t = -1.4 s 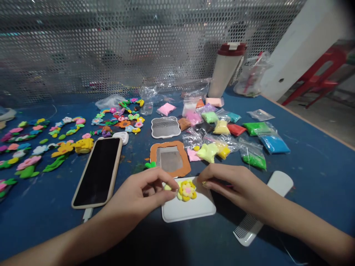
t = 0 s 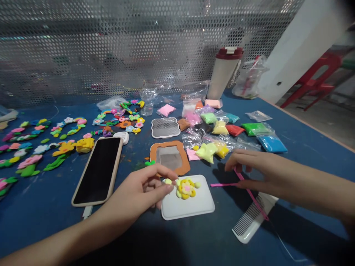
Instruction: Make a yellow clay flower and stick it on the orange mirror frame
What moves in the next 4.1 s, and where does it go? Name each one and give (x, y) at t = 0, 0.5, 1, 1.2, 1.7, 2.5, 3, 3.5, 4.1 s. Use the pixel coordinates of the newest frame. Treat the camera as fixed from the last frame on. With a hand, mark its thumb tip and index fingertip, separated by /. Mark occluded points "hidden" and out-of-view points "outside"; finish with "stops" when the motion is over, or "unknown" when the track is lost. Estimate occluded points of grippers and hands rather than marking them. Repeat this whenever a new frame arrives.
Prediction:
small pale yellow clay petal: (168, 182) (169, 183) (168, 204) (172, 208) stops
thin pink sculpting stick: (226, 185) (226, 186) (209, 162) (208, 181) (184, 210) (183, 208) (199, 200) (251, 211) (251, 211)
left hand: (176, 185)/(175, 184) (177, 185)/(175, 186) (169, 206)/(171, 203) (174, 216)/(171, 208) (175, 218)/(170, 203) (171, 212)/(170, 206) (170, 214)/(172, 202) (169, 214)/(167, 205) (169, 215)/(169, 203)
right hand: (231, 182)/(226, 176) (227, 181)/(231, 187) (213, 163)/(212, 164) (207, 179)/(203, 183) (196, 212)/(188, 220) (202, 211)/(187, 217) (210, 200)/(204, 209) (204, 191)/(193, 182) (190, 196)/(174, 187)

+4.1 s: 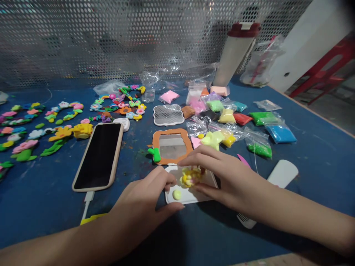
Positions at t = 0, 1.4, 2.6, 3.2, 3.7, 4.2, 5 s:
yellow clay flower with pink center: (190, 177) (183, 192) (184, 183) (197, 158) (202, 151) (196, 166) (184, 174)
thin pink sculpting stick: (269, 197) (269, 197) (269, 197) hidden hidden hidden (240, 183)
left hand: (174, 201)/(173, 190) (167, 190)/(169, 192) (173, 194)/(175, 189) (198, 166)/(199, 160) (209, 152)/(202, 146) (206, 157)/(199, 148) (186, 166)/(185, 160)
right hand: (197, 182)/(180, 173) (183, 197)/(180, 179) (183, 187)/(180, 170) (197, 166)/(196, 152) (208, 159)/(205, 152) (202, 164)/(200, 152) (239, 174)/(248, 187)

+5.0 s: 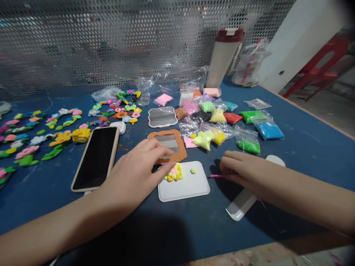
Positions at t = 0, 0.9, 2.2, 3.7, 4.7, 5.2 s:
yellow clay flower with pink center: (174, 172) (174, 172) (174, 172) (170, 172) (187, 157) (187, 158)
small pale yellow clay petal: (194, 171) (194, 171) (194, 171) (160, 154) (170, 155) (178, 161)
thin pink sculpting stick: (221, 176) (204, 166) (214, 166) stops
left hand: (173, 162)/(173, 158) (172, 159)/(174, 161) (175, 155)/(177, 154) (162, 151)/(163, 157) (169, 154)/(169, 156) (178, 159)/(179, 162)
right hand: (222, 168)/(231, 180) (206, 164)/(209, 169) (206, 166)/(198, 156) (178, 163)/(174, 166) (183, 158)/(180, 149) (184, 162)/(186, 149)

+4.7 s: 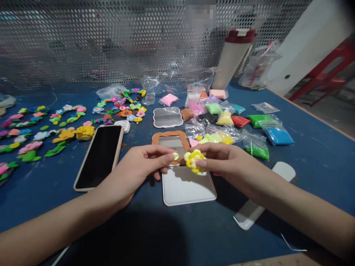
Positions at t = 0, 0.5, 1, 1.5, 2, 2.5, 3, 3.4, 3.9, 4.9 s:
yellow clay flower with pink center: (195, 161) (197, 162) (197, 163) (191, 163) (187, 163) (167, 140) (149, 133) (154, 122) (151, 136) (152, 140)
small pale yellow clay petal: (175, 157) (184, 164) hidden hidden hidden hidden hidden hidden hidden hidden
left hand: (179, 157)/(178, 159) (189, 164)/(189, 167) (189, 163)/(190, 168) (192, 170)/(188, 163) (192, 169)/(187, 155) (163, 129)/(166, 132) (152, 126)/(151, 133) (146, 135)/(139, 144) (147, 135)/(144, 142) (151, 136)/(144, 144)
right hand: (195, 163)/(190, 152) (197, 168)/(198, 154) (195, 168)/(198, 157) (192, 172)/(192, 158) (190, 173)/(193, 157) (170, 137)/(172, 135) (149, 129)/(152, 127) (155, 118)/(159, 118) (150, 128)/(155, 129) (154, 136)/(154, 136)

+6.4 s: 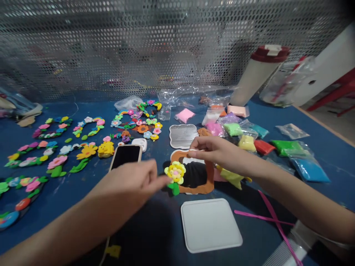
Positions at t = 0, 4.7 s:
left hand: (173, 180)/(153, 189) (138, 170)/(117, 158)
right hand: (189, 154)/(193, 158) (318, 183)/(310, 136)

